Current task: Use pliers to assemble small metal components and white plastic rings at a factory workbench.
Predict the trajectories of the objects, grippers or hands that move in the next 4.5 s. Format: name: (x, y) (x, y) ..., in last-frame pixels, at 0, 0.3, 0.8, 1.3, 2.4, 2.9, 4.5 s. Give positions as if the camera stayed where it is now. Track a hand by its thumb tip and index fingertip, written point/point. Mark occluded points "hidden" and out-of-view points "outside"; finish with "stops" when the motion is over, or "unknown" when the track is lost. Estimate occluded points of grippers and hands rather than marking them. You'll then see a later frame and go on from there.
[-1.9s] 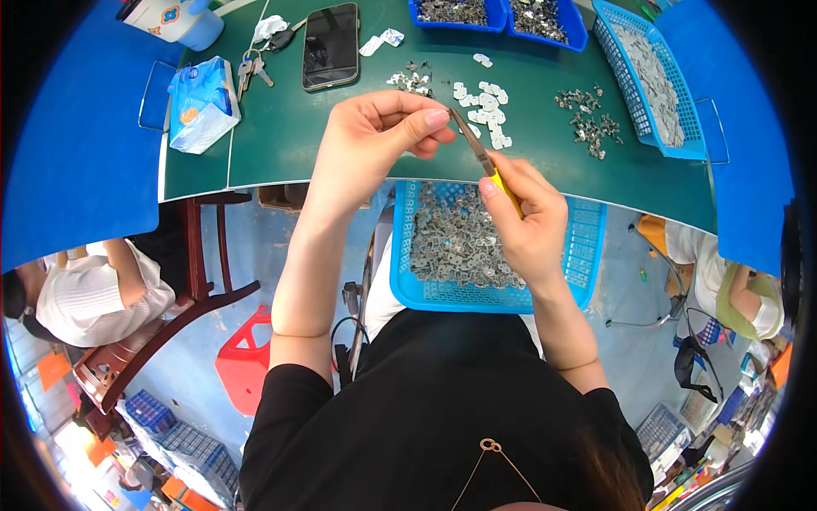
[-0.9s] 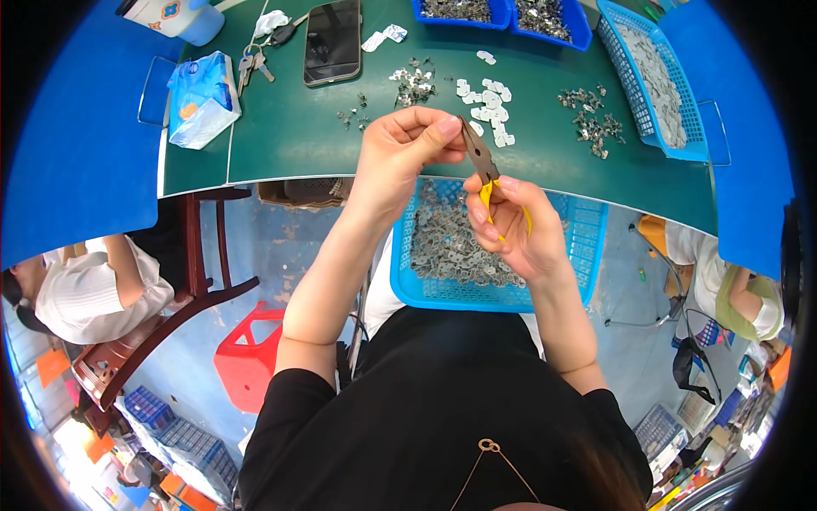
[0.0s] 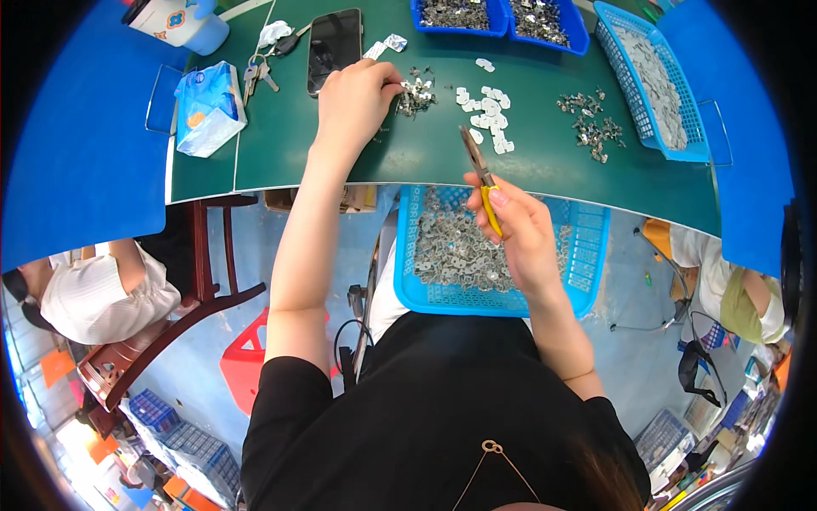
yellow-handled pliers: (485, 180) (491, 177) (480, 174) (478, 175) (484, 184) (476, 181) (502, 171)
small metal clip: (405, 86) (413, 73) (441, 123) (439, 120) (450, 125) (447, 123) hidden
left hand: (395, 84)/(393, 75) (409, 73)/(407, 74) (434, 129)/(430, 108) (440, 132)/(431, 114) (443, 127)/(446, 126) (440, 124)/(444, 124) (416, 106)/(414, 92)
right hand: (496, 192)/(469, 178) (492, 193)/(475, 168) (476, 197)/(470, 157) (476, 195)/(468, 162) (487, 201)/(468, 175) (505, 184)/(449, 193) (521, 184)/(480, 173)

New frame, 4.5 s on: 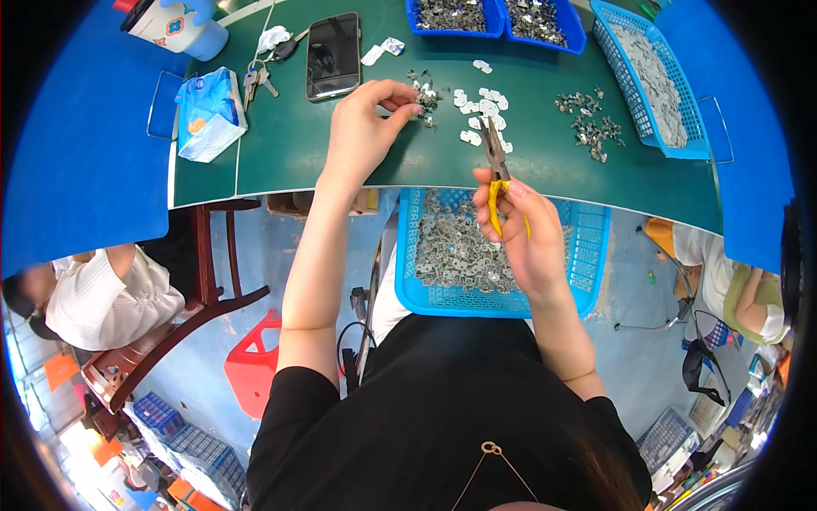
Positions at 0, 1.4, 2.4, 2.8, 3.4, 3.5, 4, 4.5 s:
yellow-handled pliers: (499, 172) (481, 181) (483, 184) (481, 181) (493, 172) (496, 172) stops
small metal clip: (420, 105) (441, 126) (442, 129) (447, 126) hidden hidden hidden hidden
left hand: (414, 109)/(412, 95) (440, 148)/(433, 127) (434, 132)/(439, 134) (436, 129)/(444, 133) (395, 117)/(394, 108) (414, 123)/(416, 115) (418, 139)/(414, 137) (407, 110)/(405, 102)
right hand: (518, 185)/(478, 175) (483, 198)/(466, 175) (480, 201)/(475, 171) (503, 179)/(461, 200) (513, 179)/(472, 177) (515, 179)/(476, 176) stops

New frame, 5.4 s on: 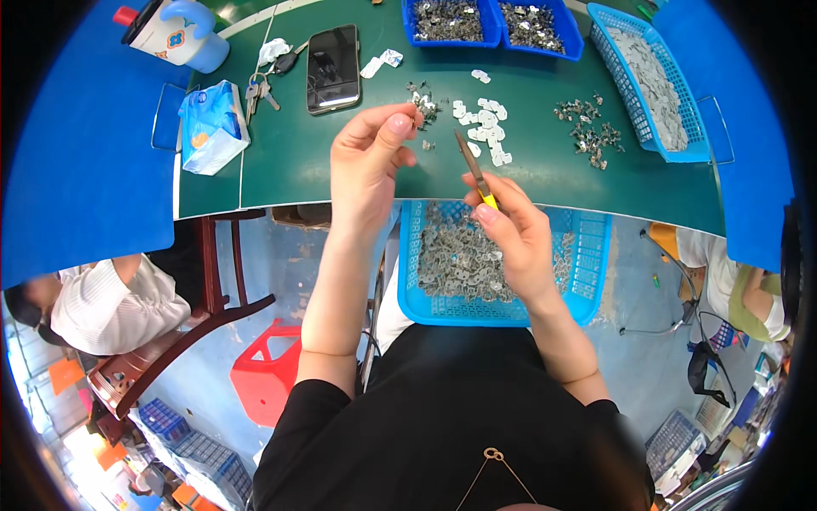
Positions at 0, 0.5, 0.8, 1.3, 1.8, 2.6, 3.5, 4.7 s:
small metal clip: (417, 120) (435, 144) (438, 141) (445, 139) (449, 137) (456, 141) hidden hidden
left hand: (402, 119)/(408, 108) (439, 159)/(421, 145) (441, 160)/(428, 142) (445, 157)/(436, 139) (447, 156)/(439, 136) (446, 143)/(455, 146) (402, 131)/(399, 125) (423, 80)/(426, 76)
right hand: (483, 210)/(470, 175) (472, 224)/(462, 185) (477, 217)/(469, 180) (479, 215)/(473, 179) (483, 210)/(474, 181) (491, 208)/(469, 192) (488, 201)/(454, 194) (494, 204)/(473, 187)

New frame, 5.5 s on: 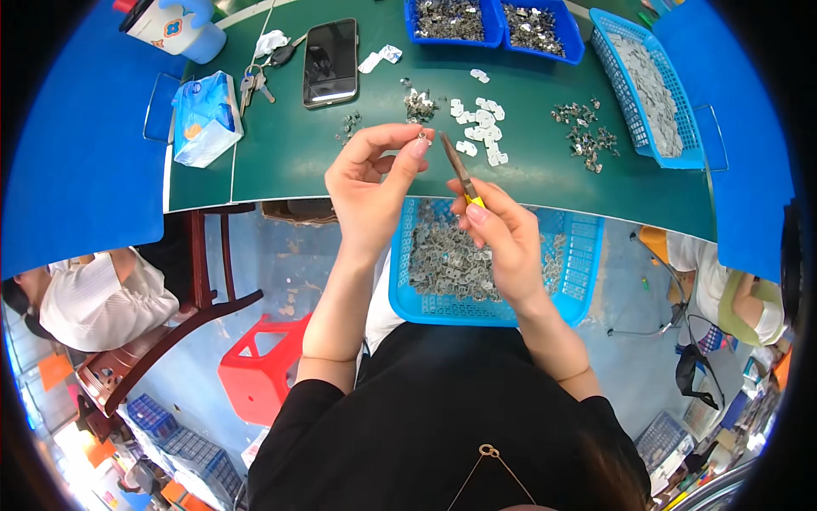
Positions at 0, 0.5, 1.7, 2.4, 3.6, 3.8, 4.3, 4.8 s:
yellow-handled pliers: (470, 192) (461, 197) (470, 199) (478, 200) (485, 194) (497, 194) (500, 187) (481, 185)
small metal clip: (424, 135) (421, 143) (432, 146) (448, 146) hidden hidden hidden hidden
small metal clip: hidden hidden hidden hidden hidden (450, 93) (441, 116) (451, 136)
left hand: (420, 143)/(417, 125) (419, 151)/(413, 133) (419, 155)/(429, 150) (435, 150)/(446, 153) (438, 97)/(440, 90) (439, 92)/(442, 87) (439, 125)/(443, 102) (436, 145)/(439, 127)
right hand: (474, 207)/(453, 181) (465, 212)/(445, 185) (470, 216)/(457, 186) (485, 212)/(458, 204) (494, 208)/(466, 193) (506, 211)/(478, 192) (496, 203)/(488, 171) (479, 204)/(475, 175)

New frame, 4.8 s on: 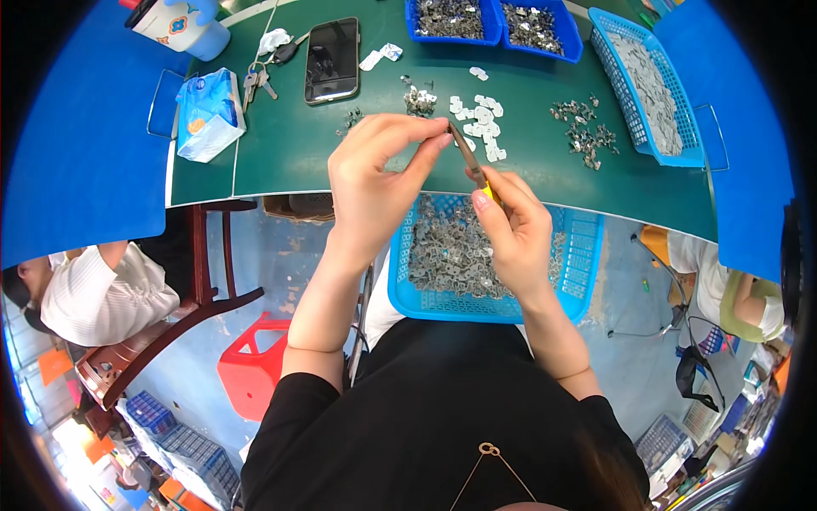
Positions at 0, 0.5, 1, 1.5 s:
left hand: (435, 138)/(438, 121) (450, 137)/(448, 129) (448, 136)/(450, 132) (454, 134)/(454, 132)

